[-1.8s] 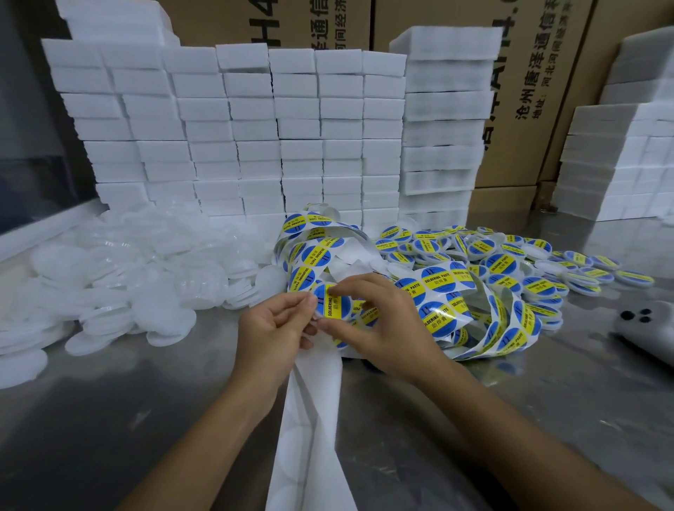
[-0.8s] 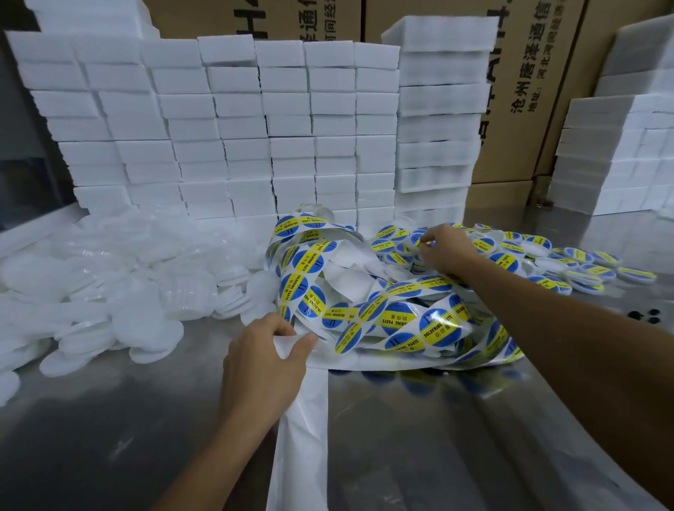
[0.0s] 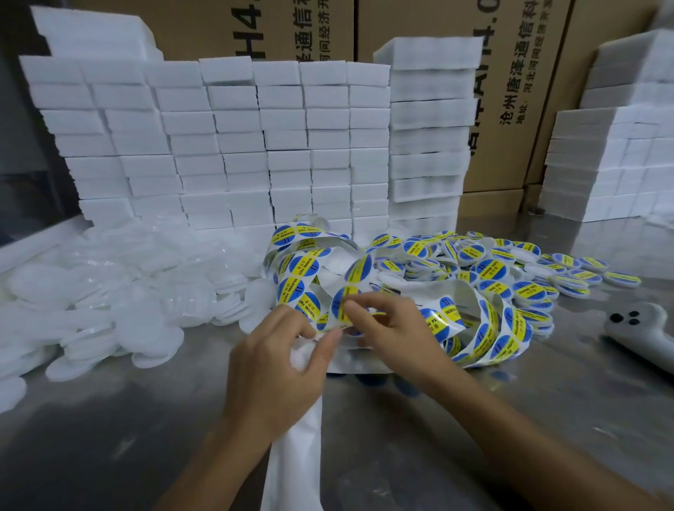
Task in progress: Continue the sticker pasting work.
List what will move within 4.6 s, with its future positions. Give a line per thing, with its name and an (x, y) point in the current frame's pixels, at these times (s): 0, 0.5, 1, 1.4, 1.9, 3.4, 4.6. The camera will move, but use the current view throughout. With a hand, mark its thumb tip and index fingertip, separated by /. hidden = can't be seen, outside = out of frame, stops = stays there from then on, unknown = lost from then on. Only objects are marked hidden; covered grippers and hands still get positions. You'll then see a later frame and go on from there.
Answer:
round white plastic lid: hidden hidden hidden hidden hidden (256, 332) (314, 312)
round blue-yellow sticker: (343, 305) (345, 319) (321, 301) (325, 305) (327, 306) (326, 301) (345, 274)
long backing strip of blue-yellow stickers: (329, 332) (346, 345) (334, 340) (327, 342) (327, 339) (338, 352) (338, 352)
left hand: (333, 326)/(310, 344) (338, 345)/(336, 339) (326, 331)/(336, 330) (325, 329)/(319, 349) (321, 341)/(318, 351) (276, 342)/(255, 346) (321, 332)/(305, 297)
right hand: (343, 304)/(336, 306) (348, 333)/(339, 273) (333, 320)/(330, 311) (328, 322)/(329, 318) (339, 320)/(339, 326) (339, 315)/(332, 305) (332, 320)/(352, 278)

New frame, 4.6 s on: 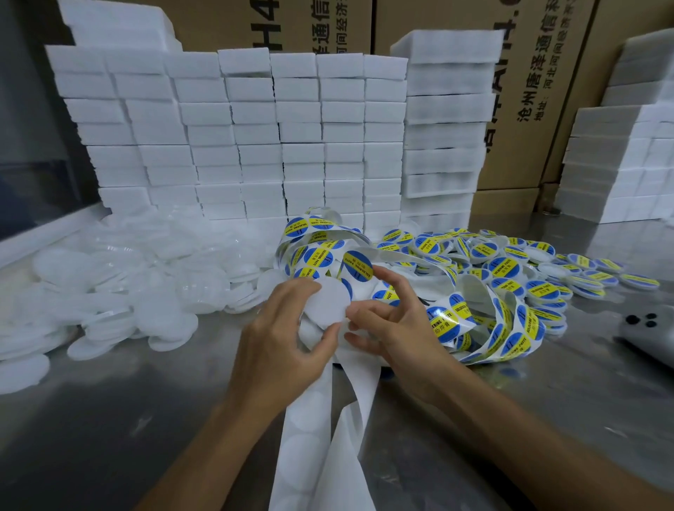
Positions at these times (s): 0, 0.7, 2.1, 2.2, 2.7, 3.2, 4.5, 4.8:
round white plastic lid: (326, 301) (325, 302) (339, 305) (340, 304) (336, 298) (350, 313) (341, 318) (345, 313)
round blue-yellow sticker: (358, 266) (348, 288) (339, 305) (341, 304) (338, 298) (351, 313) (341, 318) (345, 313)
left hand: (333, 321)/(318, 286) (312, 311)/(304, 303) (330, 318)/(320, 300) (330, 318)/(322, 299) (333, 315)/(335, 283) (345, 329)/(350, 295) (328, 325)/(342, 301) (324, 320)/(332, 295)
right hand: (344, 311)/(365, 270) (362, 288)/(361, 286) (348, 302)/(352, 297) (346, 300)/(360, 283) (335, 308)/(341, 290) (351, 293)/(358, 306) (344, 307)/(350, 302) (336, 313)/(344, 310)

